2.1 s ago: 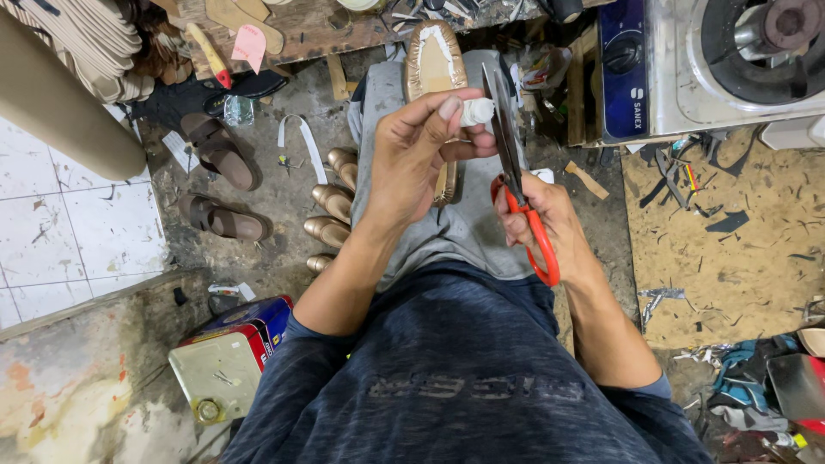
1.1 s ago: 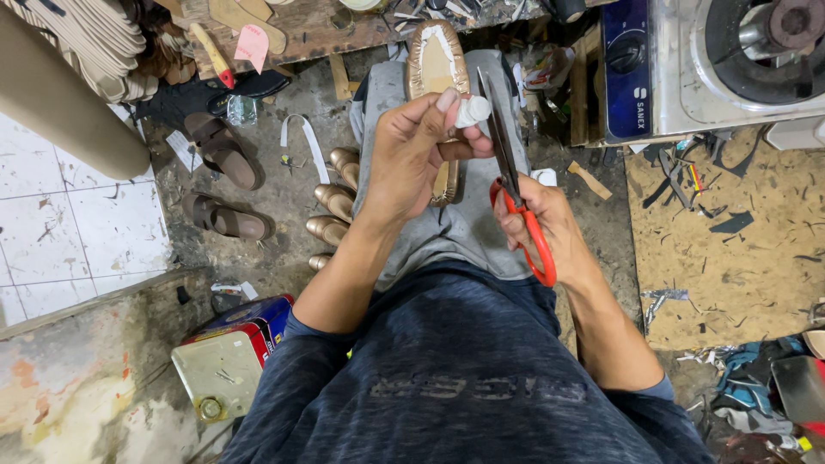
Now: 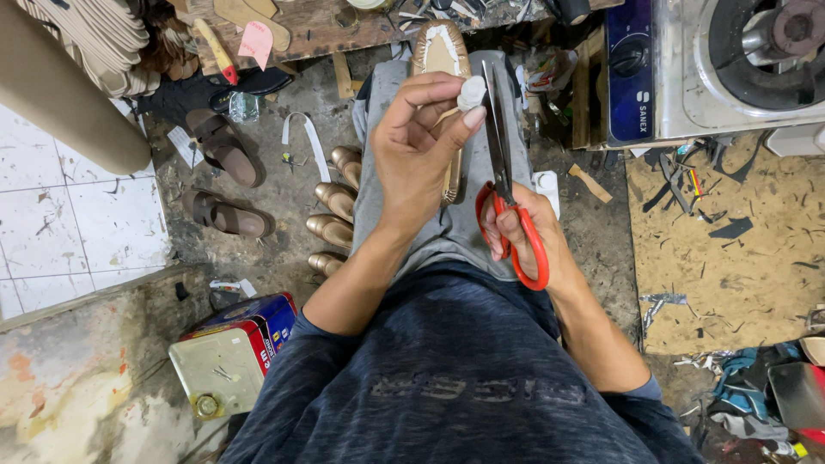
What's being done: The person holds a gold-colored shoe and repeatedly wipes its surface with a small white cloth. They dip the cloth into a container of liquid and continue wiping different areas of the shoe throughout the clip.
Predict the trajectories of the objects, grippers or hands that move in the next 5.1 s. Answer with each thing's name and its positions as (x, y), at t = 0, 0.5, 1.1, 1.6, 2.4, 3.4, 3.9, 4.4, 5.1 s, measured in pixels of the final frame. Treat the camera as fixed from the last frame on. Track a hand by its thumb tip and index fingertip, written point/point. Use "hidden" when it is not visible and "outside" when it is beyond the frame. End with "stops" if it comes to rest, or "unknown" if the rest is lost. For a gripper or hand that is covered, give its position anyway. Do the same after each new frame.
red-handled scissors: (507, 196) (508, 192) (662, 88) stops
small white cloth wad: (472, 93) (469, 85) (427, 122) (469, 121) (525, 107) outside outside (373, 6) (377, 120)
gold shoe on a last: (441, 97) (441, 97) (441, 97) (441, 97) (451, 126) (293, 151) (246, 147) (247, 132) (291, 153)
left hand: (471, 114)/(454, 86) (476, 109)/(461, 90) (420, 140)/(425, 119) (457, 137)/(468, 119) (427, 162)/(441, 129) (316, 191)/(312, 149) (298, 198)/(280, 164) (303, 165)/(294, 122) (336, 151)/(300, 93)
right hand: (499, 216)/(486, 222) (491, 212)/(500, 220) (651, 101)/(679, 101) (577, 116)/(599, 95) (533, 121)/(538, 100) (421, 1)/outside (404, 4)/outside (389, 21)/(396, 2) (389, 126)/(387, 107)

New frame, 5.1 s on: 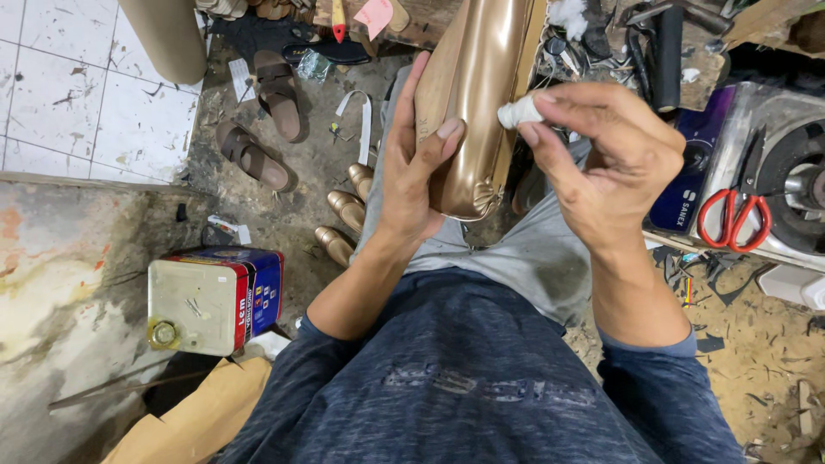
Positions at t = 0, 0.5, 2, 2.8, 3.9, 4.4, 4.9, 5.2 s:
small white cloth wad: (520, 112) (502, 169) (563, 149) (542, 168) (532, 162) (535, 164) (522, 131) (518, 126)
gold shoe on a last: (482, 97) (469, 105) (505, 140) (500, 164) (500, 181) (501, 183) (489, 182) (488, 189)
left hand: (452, 129)/(425, 56) (449, 125)/(417, 60) (504, 166)/(495, 112) (503, 184)/(504, 124) (501, 212)/(496, 124) (498, 212)/(491, 132) (470, 168)/(469, 117) (467, 155)/(475, 115)
right hand: (526, 124)/(544, 101) (513, 175)/(524, 160) (574, 162)/(596, 141) (556, 162)/(568, 145) (572, 161)/(561, 155) (568, 156)/(557, 152) (545, 124)/(546, 121) (544, 119)/(544, 116)

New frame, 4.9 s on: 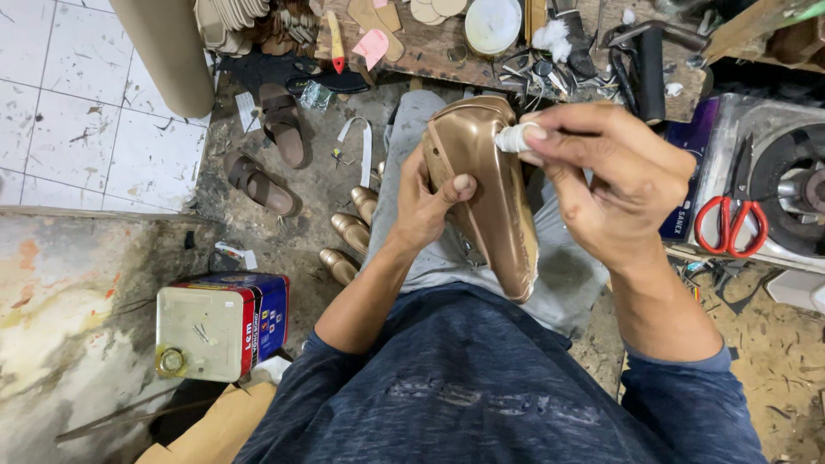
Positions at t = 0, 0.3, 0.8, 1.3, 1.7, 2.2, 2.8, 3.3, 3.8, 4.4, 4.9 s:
small white cloth wad: (516, 138) (511, 133) (496, 152) (591, 118) (576, 94) (514, 23) (509, 34) (471, 60) (477, 117) (468, 144) (452, 198)
gold shoe on a last: (487, 191) (486, 197) (480, 195) (458, 173) (457, 165) (435, 181) (401, 164) (431, 142) (452, 150) (454, 155) (460, 152)
left hand: (469, 179)/(466, 133) (465, 167)/(472, 131) (451, 148)/(469, 125) (414, 126)/(486, 101) (419, 138)/(482, 94) (392, 163)/(412, 140) (356, 154)/(413, 143) (397, 153)/(403, 104) (424, 166)/(416, 108) (427, 147)/(416, 105) (427, 129)/(423, 106)
right hand: (537, 132)/(537, 127) (536, 127)/(534, 123) (519, 139)/(515, 135) (597, 128)/(620, 103) (588, 116)/(605, 84) (519, 27)/(524, 3) (513, 42)/(510, 28) (480, 65)/(490, 39) (485, 120)/(494, 104) (481, 157)/(484, 144) (477, 207)/(474, 195)

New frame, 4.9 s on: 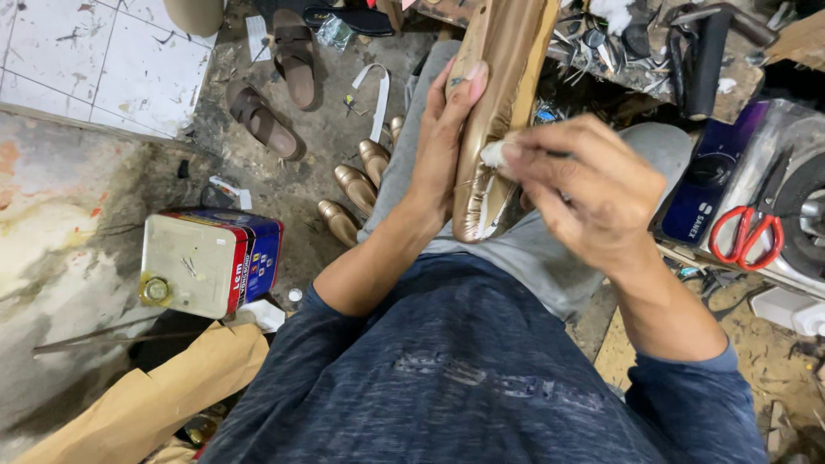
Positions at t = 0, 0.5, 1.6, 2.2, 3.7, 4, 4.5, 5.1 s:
small white cloth wad: (495, 155) (477, 179) (576, 56) (532, 127) (571, 120) (568, 119) (575, 122) (592, 102)
gold shoe on a last: (500, 110) (497, 117) (510, 127) (513, 114) hidden hidden hidden hidden
left hand: (473, 77)/(467, 52) (472, 63)/(505, 67) (478, 92)/(518, 87) (477, 88)/(519, 86) unknown
right hand: (518, 168)/(522, 154) (498, 192)/(490, 176) (578, 78)/(585, 74) (533, 148)/(537, 142) (571, 117)/(579, 97) (564, 118)/(572, 98) (574, 121)/(579, 105) (591, 106)/(604, 84)

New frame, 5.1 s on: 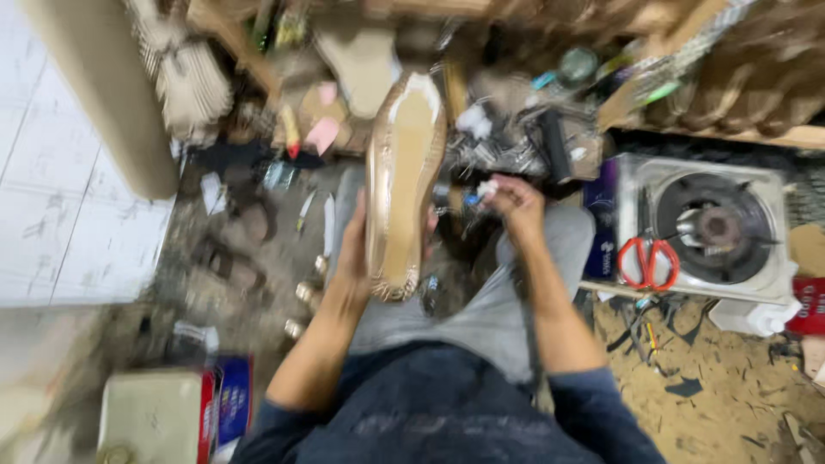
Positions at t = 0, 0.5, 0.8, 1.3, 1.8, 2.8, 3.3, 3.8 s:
small white cloth wad: (487, 189) (462, 121) (445, 108) (435, 118) (420, 161) (427, 250) (438, 287) (547, 159)
gold shoe on a last: (404, 184) (357, 185) (348, 210) (343, 226) (382, 215) (420, 226) (416, 221) (449, 236)
left hand: (359, 189)/(422, 186) (310, 209)/(364, 185) (304, 233)/(345, 209) (302, 251)/(335, 227) (348, 230)/(366, 207) (391, 227)/(401, 207) (390, 222)/(401, 203) (389, 318)/(399, 205)
right hand: (488, 192)/(492, 175) (469, 128)/(472, 111) (442, 110)/(444, 97) (441, 124)/(436, 113) (434, 168)/(439, 150) (434, 266)/(440, 252) (458, 274)/(460, 260) (558, 172)/(542, 159)

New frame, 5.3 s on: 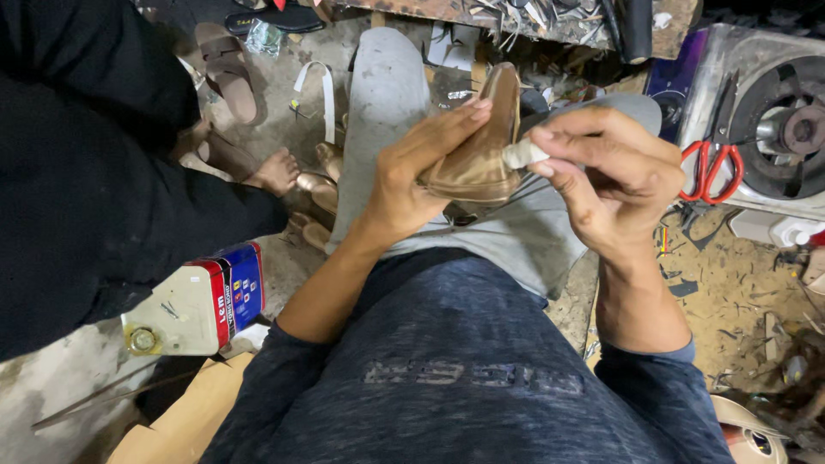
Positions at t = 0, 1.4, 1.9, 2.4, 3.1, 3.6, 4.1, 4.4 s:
small white cloth wad: (523, 155) (524, 147) (533, 83) (517, 78) (496, 91) (488, 68) (480, 44) (475, 28)
gold shoe on a last: (482, 152) (484, 167) (484, 149) (480, 153) (456, 145) (412, 129) (410, 110) (435, 105)
left hand: (486, 178)/(482, 111) (496, 200)/(489, 137) (480, 132)/(466, 78) (462, 90)/(473, 66) (408, 75)/(449, 78) (370, 115)/(418, 104) (377, 98)/(420, 91) (409, 93)/(419, 79)
right hand: (537, 156)/(545, 139) (536, 145)/(547, 131) (542, 89)/(554, 70) (532, 79)/(537, 56) (519, 89)/(517, 70) unknown

